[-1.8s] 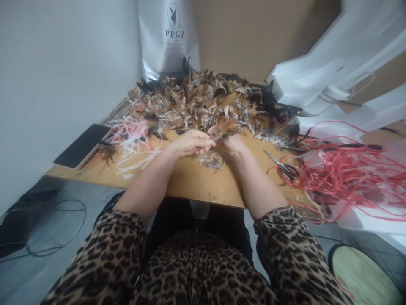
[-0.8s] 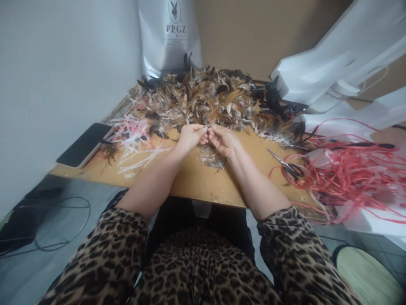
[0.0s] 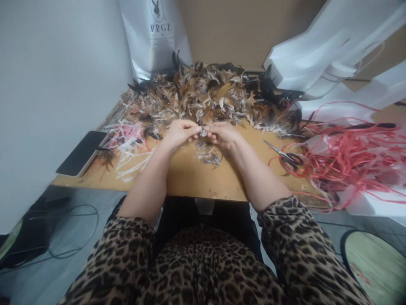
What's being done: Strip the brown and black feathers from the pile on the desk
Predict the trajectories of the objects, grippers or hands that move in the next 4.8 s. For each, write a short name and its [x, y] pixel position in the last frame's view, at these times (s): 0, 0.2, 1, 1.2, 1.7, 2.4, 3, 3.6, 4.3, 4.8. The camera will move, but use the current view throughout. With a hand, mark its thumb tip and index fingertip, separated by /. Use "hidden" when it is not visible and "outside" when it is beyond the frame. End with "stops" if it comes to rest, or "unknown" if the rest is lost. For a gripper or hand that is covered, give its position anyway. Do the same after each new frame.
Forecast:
left hand: [204, 129]/[201, 132] [206, 128]/[206, 130] [205, 138]/[205, 136] [206, 137]/[203, 136] [207, 135]/[201, 134] [202, 136]/[200, 132] [201, 135]/[202, 132] [199, 131]/[201, 129] [198, 129]/[197, 129] [202, 124]/[201, 126]
right hand: [203, 128]/[209, 130] [203, 130]/[208, 130] [202, 126]/[205, 125] [204, 124]/[205, 121] [207, 132]/[203, 130] [203, 134]/[204, 136] [204, 132]/[199, 130] [202, 131]/[201, 131] [212, 125]/[211, 126] [208, 127]/[206, 128]

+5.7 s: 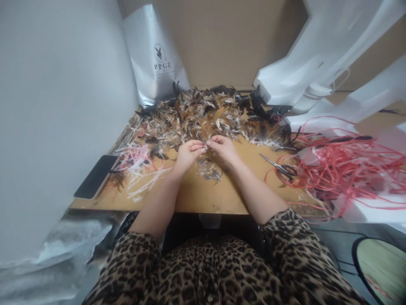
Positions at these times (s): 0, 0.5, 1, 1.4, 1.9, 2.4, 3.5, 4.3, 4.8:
left hand: [208, 150]/[202, 145] [205, 147]/[199, 146] [205, 145]/[198, 143] [206, 149]/[201, 149] [204, 146]/[198, 147] [205, 147]/[199, 149] [203, 145]/[200, 144] [202, 144]/[198, 147] [201, 143]/[199, 145]

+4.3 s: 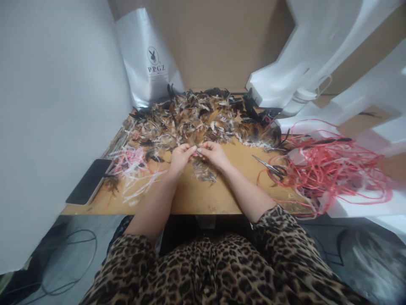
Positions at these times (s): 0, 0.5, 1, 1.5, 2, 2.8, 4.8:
brown feather bundle: [197, 140] [198, 140] [266, 126] [272, 137] [272, 141] [272, 146] hidden
left hand: [197, 148]/[194, 150] [196, 146]/[194, 148] [195, 146]/[193, 145] [195, 147]/[193, 146] [191, 145]/[189, 144] [161, 135]/[168, 142] [109, 145]/[127, 147]
right hand: [197, 149]/[201, 151] [198, 148]/[202, 149] [265, 130]/[268, 134] [269, 146]/[269, 149] [272, 146]/[278, 142] [206, 150]/[205, 151] [180, 157]/[173, 156]

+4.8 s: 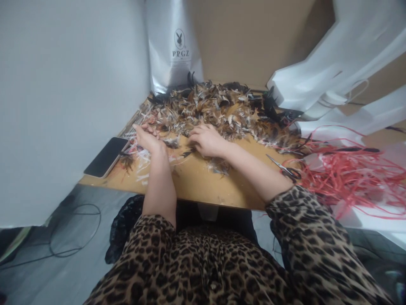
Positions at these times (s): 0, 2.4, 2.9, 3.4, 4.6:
pale brown feather bunch: hidden hidden hidden [174, 121] [221, 131]
left hand: [131, 123]/[147, 128] [194, 135]/[197, 137] unknown
right hand: [197, 145]/[189, 143] [216, 121]/[214, 121] [172, 138]/[171, 138] [178, 126]/[179, 127] [219, 134]/[222, 135]

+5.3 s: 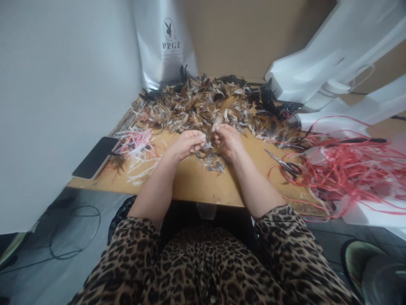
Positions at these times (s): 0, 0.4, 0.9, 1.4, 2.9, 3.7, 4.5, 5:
pale brown feather bunch: [217, 122] [215, 123] [208, 129] [203, 126] [223, 117] [210, 127] stops
left hand: [208, 138]/[202, 144] [206, 143]/[205, 144] [207, 135]/[205, 140] [205, 134]/[202, 136] [207, 134]/[205, 138] [210, 137]/[208, 141] stops
right hand: [214, 127]/[217, 130] [212, 127]/[216, 131] [207, 133]/[210, 134] [209, 129]/[209, 130] [220, 122]/[222, 125] [207, 130]/[210, 133] stops

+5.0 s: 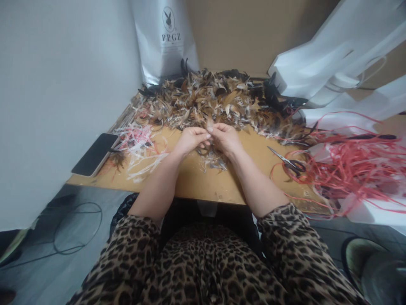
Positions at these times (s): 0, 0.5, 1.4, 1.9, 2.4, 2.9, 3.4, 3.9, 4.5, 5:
pale brown feather bunch: [209, 124] [189, 112] [192, 115] [209, 122] [209, 123] [211, 120] [210, 118] [185, 106] [182, 108] [179, 109]
left hand: [211, 136]/[211, 138] [195, 119]/[193, 123] [197, 121]/[195, 124] [209, 133]/[209, 133] [207, 131]/[207, 131] [209, 131]/[209, 132] [211, 134]/[210, 136] [192, 118]/[189, 120] [191, 118]/[188, 120] [185, 119]/[184, 120]
right hand: [208, 129]/[210, 132] [218, 124]/[218, 125] [212, 134]/[213, 135] [213, 123]/[217, 127] [211, 122]/[213, 128] [209, 126]/[213, 131] [207, 127]/[212, 132] [207, 133]/[207, 134] [206, 141]/[205, 143] [199, 142]/[198, 144]

